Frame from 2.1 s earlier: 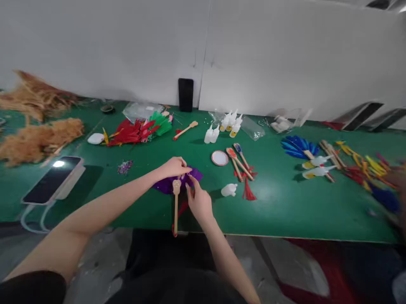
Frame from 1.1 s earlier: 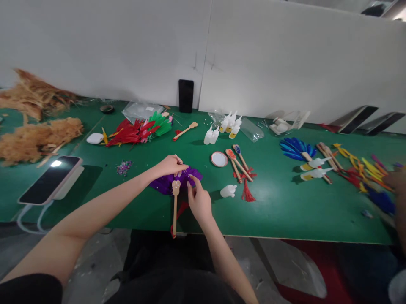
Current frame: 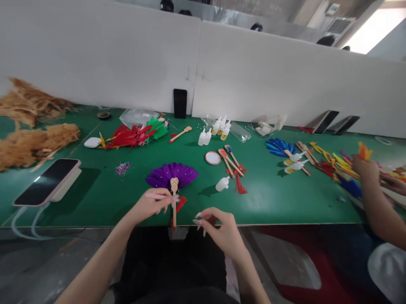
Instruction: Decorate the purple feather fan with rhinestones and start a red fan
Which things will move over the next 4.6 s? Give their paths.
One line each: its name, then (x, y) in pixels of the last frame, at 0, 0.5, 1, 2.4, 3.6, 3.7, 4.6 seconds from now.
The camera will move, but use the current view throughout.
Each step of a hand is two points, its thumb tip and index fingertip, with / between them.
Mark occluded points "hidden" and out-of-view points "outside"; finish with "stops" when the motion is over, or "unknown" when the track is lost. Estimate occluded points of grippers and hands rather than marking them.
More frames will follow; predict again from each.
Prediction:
pink tweezers: (160, 197) (174, 161) (211, 147) (214, 147) (154, 136) (155, 135) (167, 135)
left hand: (177, 198)/(171, 206) (188, 162)/(183, 167) (219, 151)/(212, 156) (218, 152)/(213, 156) (173, 136)/(154, 151) (175, 135)/(156, 150) (177, 124)/(173, 147)
right hand: (198, 218)/(199, 222) (250, 191)/(243, 192) (240, 146)/(235, 150) (238, 149)/(233, 152) (178, 150)/(171, 149) (179, 148)/(170, 144) (217, 131)/(203, 146)

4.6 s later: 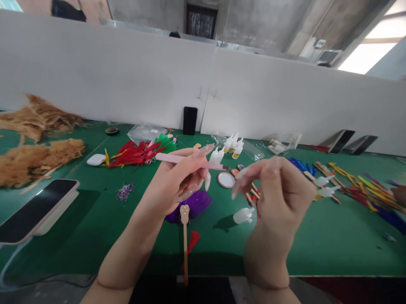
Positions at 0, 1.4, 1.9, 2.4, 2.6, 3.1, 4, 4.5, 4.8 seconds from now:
pink tweezers: (192, 162) (208, 174) (208, 172) (181, 185) (179, 195) (187, 209) (168, 208) (171, 208) (174, 212)
left hand: (206, 149)/(200, 178) (222, 164)/(216, 187) (215, 164)/(214, 187) (217, 181)/(208, 191) (216, 195)/(213, 184) (228, 207)/(228, 203) (209, 196)/(216, 195) (211, 195)/(217, 200) (216, 199)/(221, 201)
right hand: (266, 162)/(244, 180) (247, 177)/(237, 202) (256, 175)/(238, 181) (250, 167)/(235, 205) (253, 167)/(235, 212) (245, 172)/(232, 220) (246, 165)/(232, 190) (240, 171)/(238, 192) (243, 168)/(245, 206)

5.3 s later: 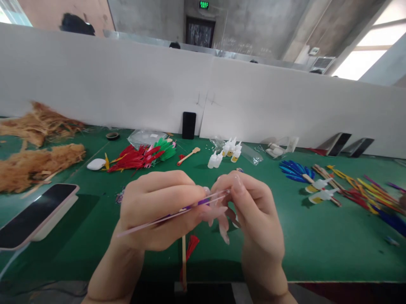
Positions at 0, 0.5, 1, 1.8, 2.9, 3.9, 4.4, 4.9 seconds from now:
pink tweezers: (174, 215) (179, 218) (181, 218) (183, 219) (187, 218) (174, 214) (180, 224) (181, 227)
left hand: (212, 206)/(211, 205) (212, 200)/(208, 201) (217, 208)/(211, 203) (215, 204)/(215, 204) (209, 198)/(212, 198) (211, 199)/(207, 198) (215, 206)/(208, 207) (211, 205)/(208, 210)
right hand: (230, 179)/(216, 205) (224, 178)/(220, 207) (226, 177)/(221, 201) (236, 180)/(228, 189) (228, 181)/(228, 197) (228, 173)/(227, 199) (227, 182)/(225, 207) (226, 182)/(226, 212)

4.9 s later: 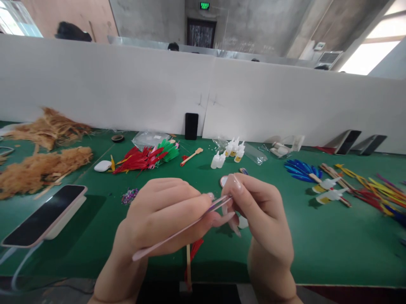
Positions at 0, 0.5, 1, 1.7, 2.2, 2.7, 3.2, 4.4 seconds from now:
pink tweezers: (184, 227) (184, 230) (185, 234) (184, 233) (182, 233) (183, 234) (180, 227) (200, 184)
left hand: (213, 205)/(210, 210) (216, 205)/(209, 213) (211, 204)/(211, 209) (216, 206)/(212, 211) (211, 204)/(212, 209) (218, 214)/(215, 213) (215, 207)/(215, 213) (213, 169)/(206, 199)
right hand: (228, 182)/(228, 212) (232, 184)/(227, 211) (233, 184)/(228, 213) (232, 185)/(226, 213) (232, 184)/(227, 213) (229, 186)/(227, 213) (232, 186)/(230, 215) (242, 187)/(230, 209)

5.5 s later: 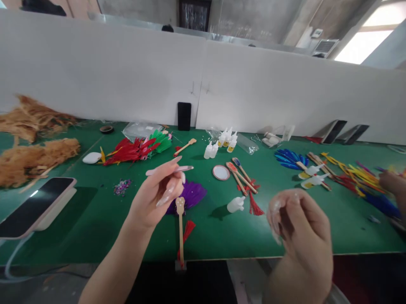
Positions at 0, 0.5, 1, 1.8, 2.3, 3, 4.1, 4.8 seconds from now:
pink tweezers: (170, 170) (163, 213) (160, 226) (173, 246) (188, 191) (190, 178) (157, 215) (180, 220)
white glue bottle with yellow label: (236, 204) (236, 204) (235, 207) (229, 192) (198, 251) (217, 224) (209, 230) (235, 194)
left hand: (181, 162)/(183, 178) (169, 204)/(166, 218) (168, 217)/(164, 236) (180, 222)/(175, 237) (184, 190)/(186, 197) (186, 175)/(192, 182) (157, 209)/(155, 222) (182, 213)/(177, 224)

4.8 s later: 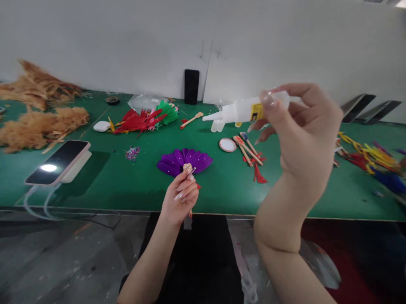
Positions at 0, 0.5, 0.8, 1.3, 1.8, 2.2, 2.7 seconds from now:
pink tweezers: (187, 177) (191, 160) (206, 165) (218, 169) (225, 170) stops
white glue bottle with yellow label: (251, 109) (252, 100) (264, 115) (279, 123) (283, 128) stops
tiny rhinestone: hidden hidden (215, 156) (228, 161) (237, 163) stops
left hand: (188, 172)/(184, 178) (191, 158)/(188, 161) (207, 161)/(206, 166) (219, 167)/(222, 173) (222, 166)/(228, 176) stops
right hand: (260, 97)/(266, 96) (276, 75)/(264, 77) (314, 61)/(277, 81) (318, 59)/(317, 92) (331, 68)/(384, 63) (322, 73)/(313, 100) (320, 78)/(366, 51)

